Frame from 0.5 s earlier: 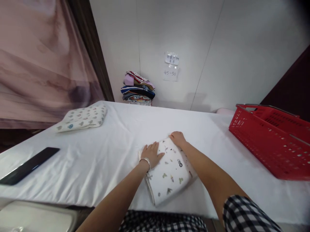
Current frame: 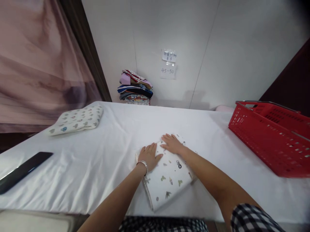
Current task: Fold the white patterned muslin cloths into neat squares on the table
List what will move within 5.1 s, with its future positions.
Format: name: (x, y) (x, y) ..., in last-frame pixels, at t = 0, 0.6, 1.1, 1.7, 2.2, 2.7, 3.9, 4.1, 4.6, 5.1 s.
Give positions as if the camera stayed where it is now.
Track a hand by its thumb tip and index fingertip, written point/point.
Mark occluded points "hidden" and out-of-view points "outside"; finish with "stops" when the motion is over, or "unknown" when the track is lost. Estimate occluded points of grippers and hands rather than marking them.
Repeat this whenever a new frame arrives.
white muslin cloth with small green and brown prints: (167, 172) (167, 171) (170, 168) (172, 169) (166, 160) (164, 152) stops
left hand: (161, 154)/(157, 144) (162, 154)/(157, 144) (162, 154)/(158, 144) (157, 145)/(156, 148) (151, 145)/(148, 148) (148, 145)/(145, 148) stops
right hand: (161, 146)/(161, 139) (165, 137)/(165, 135) (180, 146)/(182, 138) (204, 167)/(208, 159) (186, 152)/(194, 143) (182, 151)/(189, 145) (170, 175)/(169, 172) (170, 174)/(169, 173) (171, 177)/(169, 177) (164, 177)/(162, 177)

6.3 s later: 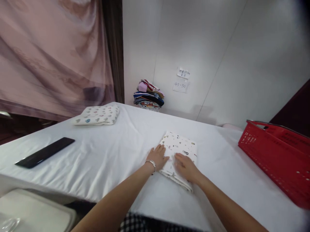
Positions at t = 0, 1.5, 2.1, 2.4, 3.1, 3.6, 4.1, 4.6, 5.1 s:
white muslin cloth with small green and brown prints: (178, 157) (178, 156) (178, 156) (178, 156) (177, 158) (182, 162) (181, 162) (181, 162) (180, 165)
left hand: (168, 157)/(167, 149) (166, 157)/(165, 148) (167, 157)/(165, 148) (167, 157)/(166, 149) (159, 149)/(156, 149) (166, 163)/(162, 155) unknown
right hand: (176, 162)/(174, 155) (170, 142)/(172, 137) (172, 156)/(173, 149) (172, 168)/(171, 160) (195, 164)/(201, 161) (200, 169)/(201, 159) (188, 162)/(190, 154) (185, 147)/(187, 143) (185, 148)/(186, 144)

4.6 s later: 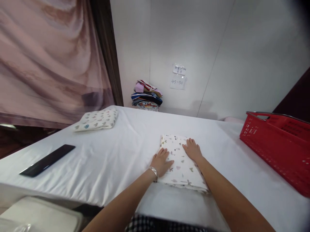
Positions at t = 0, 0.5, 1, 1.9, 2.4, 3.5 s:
left hand: (172, 160)/(169, 152) (167, 139)/(164, 140) (164, 137)/(163, 139) (163, 133)/(162, 135) (165, 133)/(163, 138) (165, 141)/(161, 143)
right hand: (184, 145)/(186, 141) (184, 146)/(186, 141) (189, 144)/(189, 140) (190, 142)/(190, 138) stops

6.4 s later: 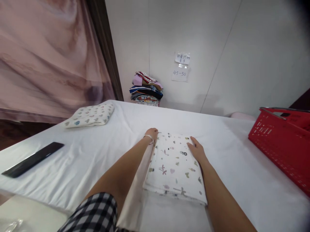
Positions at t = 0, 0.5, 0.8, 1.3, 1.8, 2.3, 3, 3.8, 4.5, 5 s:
white muslin cloth with small green and brown prints: (175, 165) (176, 165) (176, 165) (176, 165) (171, 170) stops
left hand: (158, 132)/(158, 131) (167, 155)/(166, 146) (167, 154)/(166, 145) (162, 152)/(162, 145) (145, 181)/(146, 185) (145, 189)/(145, 190) (145, 191)/(146, 189) (149, 191)/(148, 191) (146, 188)/(146, 190) (145, 187)/(146, 190)
right hand: (189, 143)/(191, 137) (189, 144)/(191, 138) (190, 145)/(191, 139) (187, 169)/(187, 158) (159, 190)/(155, 181) (153, 187)/(150, 188) (152, 187)/(153, 188) (149, 191)/(150, 188) (150, 193)/(150, 193) (151, 194)/(149, 194)

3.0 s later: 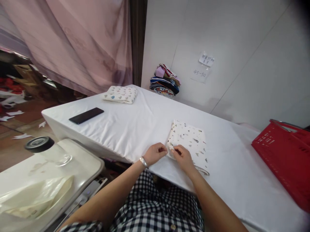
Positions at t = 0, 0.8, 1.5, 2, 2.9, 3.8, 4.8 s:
white muslin cloth with small green and brown prints: (187, 144) (187, 144) (187, 144) (187, 144) (187, 141) (189, 143) (193, 147)
left hand: (167, 152)/(167, 152) (168, 154)/(166, 154) (166, 152)/(165, 154) (166, 151)/(165, 153) (167, 148)/(171, 141) (175, 145)/(177, 140) (175, 131)/(176, 131)
right hand: (173, 151)/(172, 153) (170, 153)/(170, 152) (170, 154)/(169, 155) (170, 155)/(169, 155) (189, 160)/(186, 154) (211, 158)/(213, 153) (211, 156)/(212, 151)

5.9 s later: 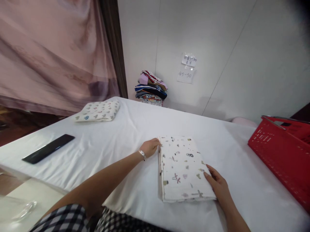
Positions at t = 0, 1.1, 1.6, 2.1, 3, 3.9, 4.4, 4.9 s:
white muslin cloth with small green and brown prints: (183, 167) (184, 167) (184, 166) (184, 166) (182, 164) (167, 150) (162, 149) (165, 150)
left hand: (157, 145)/(162, 146) (168, 144)/(168, 136) (165, 149)/(162, 140) (167, 152)/(159, 144) (166, 151)/(157, 142) (154, 150)/(148, 141) (151, 147)/(150, 141) (150, 148)/(150, 142)
right hand: (206, 173)/(206, 166) (206, 172)/(205, 164) (206, 172)/(206, 164) (201, 166)/(206, 157) (200, 166)/(201, 156) (185, 157)/(187, 151) (165, 150)/(164, 147) (151, 148)/(153, 149)

